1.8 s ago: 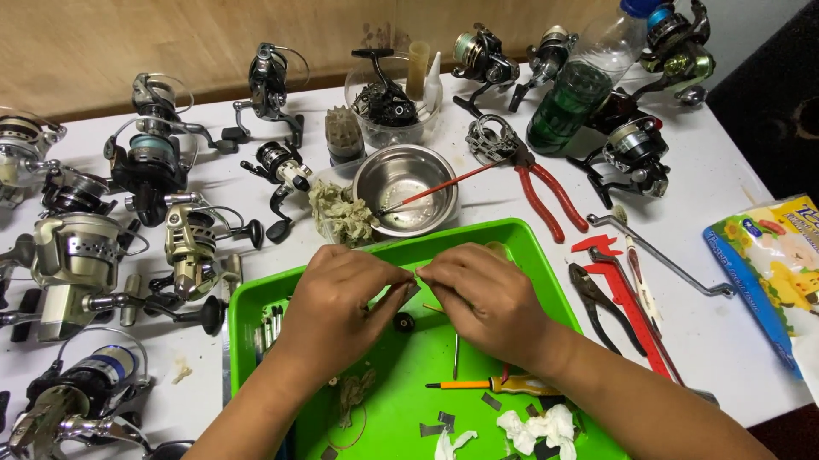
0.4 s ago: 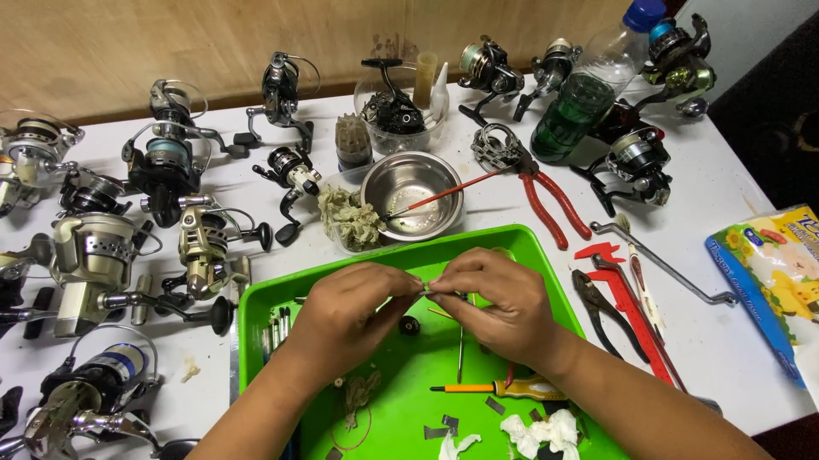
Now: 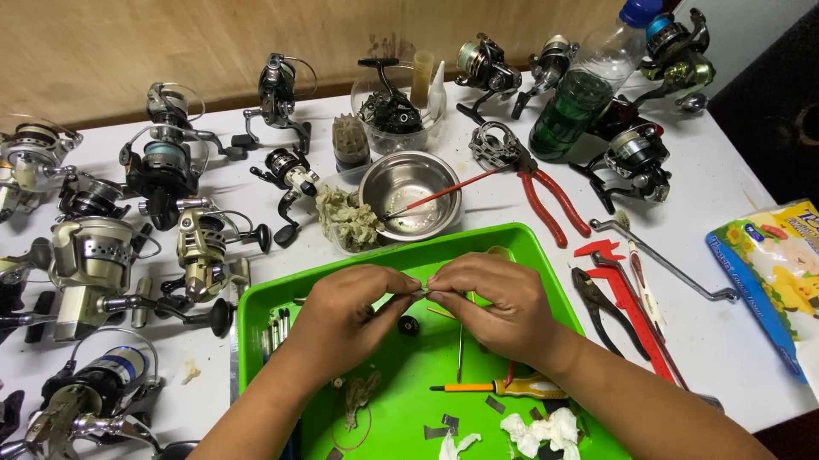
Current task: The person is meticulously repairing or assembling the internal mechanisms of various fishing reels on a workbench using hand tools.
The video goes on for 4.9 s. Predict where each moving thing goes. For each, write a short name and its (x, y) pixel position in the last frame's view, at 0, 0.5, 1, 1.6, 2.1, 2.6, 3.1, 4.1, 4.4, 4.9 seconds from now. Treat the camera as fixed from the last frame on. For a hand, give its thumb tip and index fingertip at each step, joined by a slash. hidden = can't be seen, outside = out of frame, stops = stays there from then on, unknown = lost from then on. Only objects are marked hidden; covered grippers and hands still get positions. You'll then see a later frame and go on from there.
crumpled stained rag: (348, 217) (348, 217) (348, 217) (348, 217) (348, 217) (333, 224) (362, 253) (353, 255) (357, 247) (357, 250)
silver notched washer: (424, 290) (417, 282) hidden hidden hidden (304, 191) (344, 217) (340, 216) (339, 215) (349, 218)
left hand: (412, 301)/(412, 295) (406, 286)/(410, 285) (389, 271)/(385, 280) (409, 268)/(413, 238) (324, 197)/(323, 202) (296, 198)/(295, 182) (344, 227)/(342, 204) (345, 228)/(343, 211) (337, 220)/(332, 210) (343, 220)/(351, 214)
right hand: (427, 297)/(430, 289) (423, 284)/(416, 288) (428, 274)/(423, 268) (407, 263)/(405, 256) (398, 237)/(401, 234) (355, 223)/(351, 219) (346, 211)/(341, 200) (360, 223)/(348, 214) (365, 218)/(355, 200) (361, 225)/(346, 226)

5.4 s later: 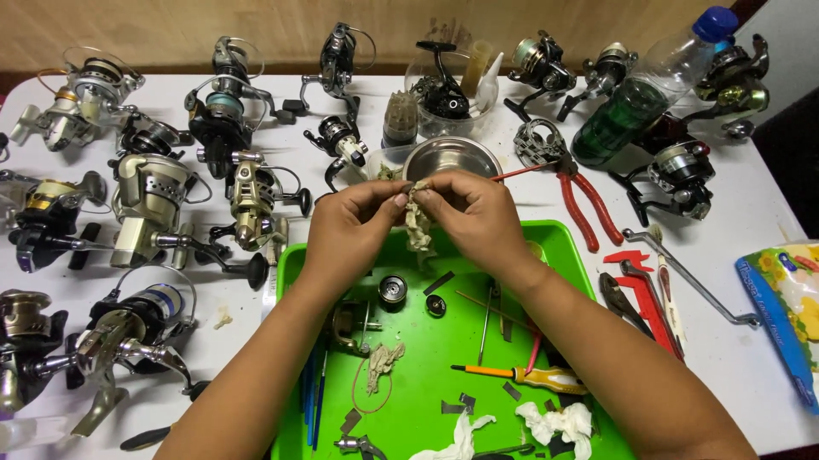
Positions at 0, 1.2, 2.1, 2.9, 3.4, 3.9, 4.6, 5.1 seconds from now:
crumpled stained rag: (417, 224) (401, 186) (398, 179) stops
silver notched washer: (407, 189) (358, 158) (376, 174) (489, 264) (486, 279) (466, 287) (451, 311) (451, 311)
black round disc: (435, 305) (435, 305) (435, 305) (437, 305) (434, 303) (422, 297) (433, 324) (430, 326)
left hand: (401, 197)/(406, 181) (351, 170)/(348, 145) (371, 174)/(366, 158) (431, 319)/(436, 293) (431, 320)/(436, 292) (412, 317)/(426, 289) (422, 343)/(429, 314) (423, 344)/(423, 320)
right hand: (423, 192)/(416, 187) (422, 148)/(415, 128) (382, 166)/(369, 172) (499, 273)/(488, 253) (494, 279)/(486, 263) (478, 286)/(463, 280) (505, 291)/(501, 281) (506, 290)/(499, 289)

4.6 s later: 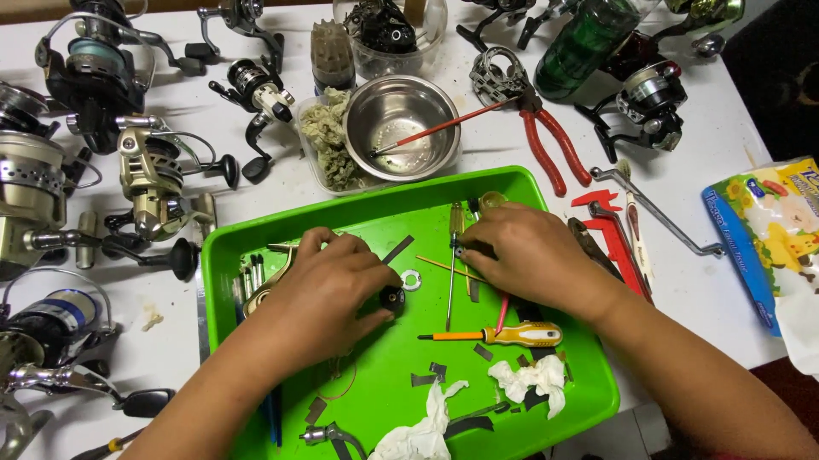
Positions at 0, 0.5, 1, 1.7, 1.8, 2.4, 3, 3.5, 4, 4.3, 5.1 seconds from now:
small dark metal bushing: (459, 250) (463, 249) (466, 237) (433, 243) (433, 246) (430, 246) (416, 255) (369, 224) (360, 220) (362, 230) (359, 236)
pink-handled brush: (503, 312) (503, 312) (503, 312) (503, 312) (503, 312) (503, 312) (503, 312) (503, 312) (503, 312) (516, 300) (590, 219)
left hand: (382, 320)/(387, 288) (385, 320)/(382, 294) (401, 341)/(393, 295) (417, 267)/(422, 263) (417, 265)/(417, 262) (372, 248)/(378, 233) (413, 267)/(417, 244) (371, 240)/(367, 217) (366, 238)/(357, 210) (368, 251)/(354, 220) (358, 257)/(349, 233)
right hand: (469, 254)/(465, 242) (469, 252)/(462, 251) (475, 239)/(467, 243) (447, 248)/(424, 243) (449, 250)/(426, 250) (442, 244)/(430, 253) (430, 251)/(414, 261) (550, 188)/(549, 148) (529, 251)/(515, 250) (523, 279)/(514, 285) (546, 238)/(546, 232)

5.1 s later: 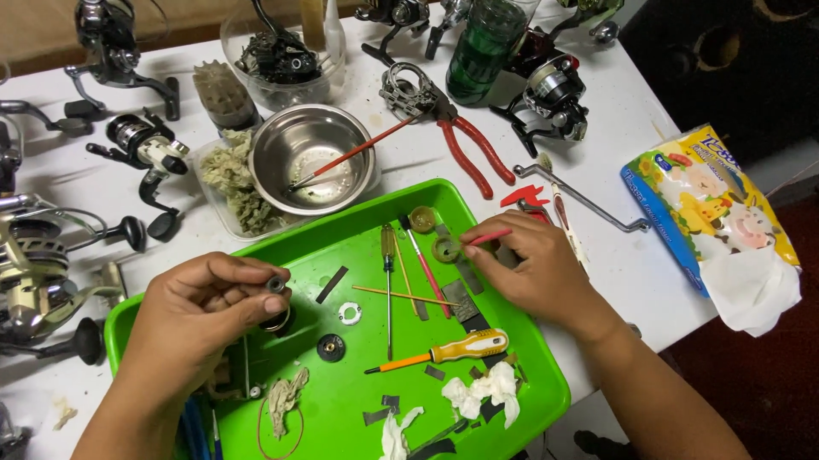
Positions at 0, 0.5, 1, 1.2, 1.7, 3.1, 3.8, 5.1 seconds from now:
small dark metal bushing: (275, 284) (263, 287) (263, 281) (260, 277) (259, 271) (283, 270) (293, 277) (295, 285)
pink-handled brush: (484, 238) (483, 226) (481, 227) (477, 225) (486, 216) (482, 220) (340, 271) (346, 283)
left hand: (277, 306)/(265, 282) (266, 307)/(249, 288) (263, 300)/(251, 282) (257, 289)/(254, 270) (254, 282)/(256, 262) (274, 284)/(278, 261) (280, 289)/(288, 267) (282, 298)/(292, 279)
right hand: (465, 252)/(465, 246) (462, 236)/(461, 235) (460, 234)/(460, 233) (456, 234)/(462, 233) (460, 231)/(469, 227) (467, 223)/(453, 215) (339, 273)/(332, 259) (335, 286)/(328, 279)

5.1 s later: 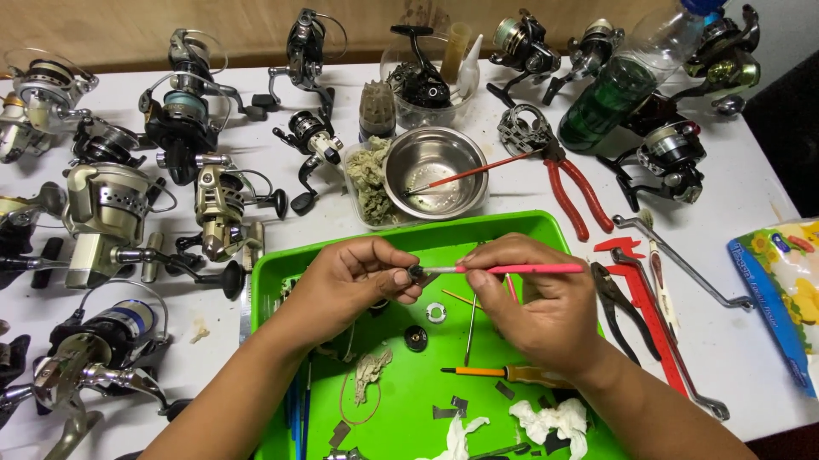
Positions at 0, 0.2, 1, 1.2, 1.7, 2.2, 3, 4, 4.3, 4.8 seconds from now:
pink-handled brush: (505, 268) (507, 264) (500, 262) (508, 262) (504, 274) (500, 279) (498, 283) (502, 263) (501, 268) (500, 275)

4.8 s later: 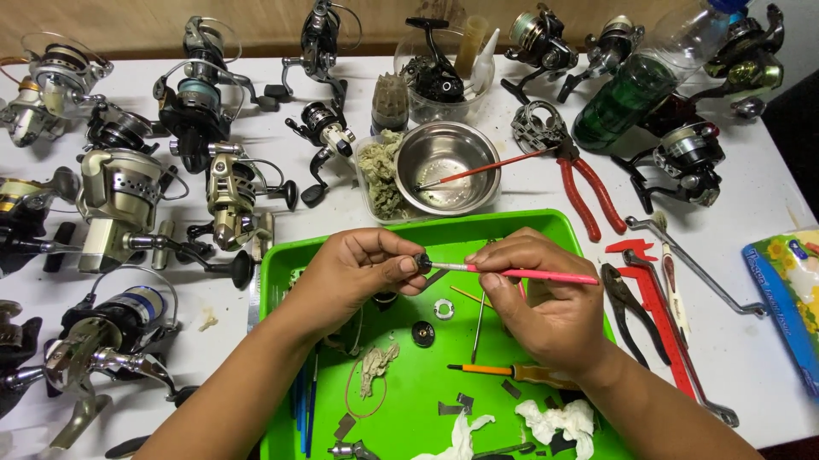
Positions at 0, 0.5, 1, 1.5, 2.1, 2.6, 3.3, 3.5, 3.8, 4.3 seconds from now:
small dark metal bushing: (422, 263) (420, 261) (419, 257) (417, 256) (417, 255) (414, 254) stops
pink-handled brush: (516, 272) (518, 272) (519, 270) (516, 271) (520, 267) (634, 236) (561, 322) (544, 320) (543, 316) (554, 324)
left hand: (414, 267)/(421, 256) (411, 264)/(422, 254) (410, 264)/(419, 251) (408, 261)/(414, 247) (408, 261)/(420, 249) (406, 258)/(413, 249) stops
right hand: (483, 275)/(479, 269) (485, 272)/(481, 268) (490, 272)/(487, 267) (483, 273)/(480, 267) (490, 268)/(487, 264) (603, 238)/(614, 227) (576, 308)/(556, 299) (549, 308)/(543, 302) (571, 315)/(539, 308) (561, 318)/(549, 315)

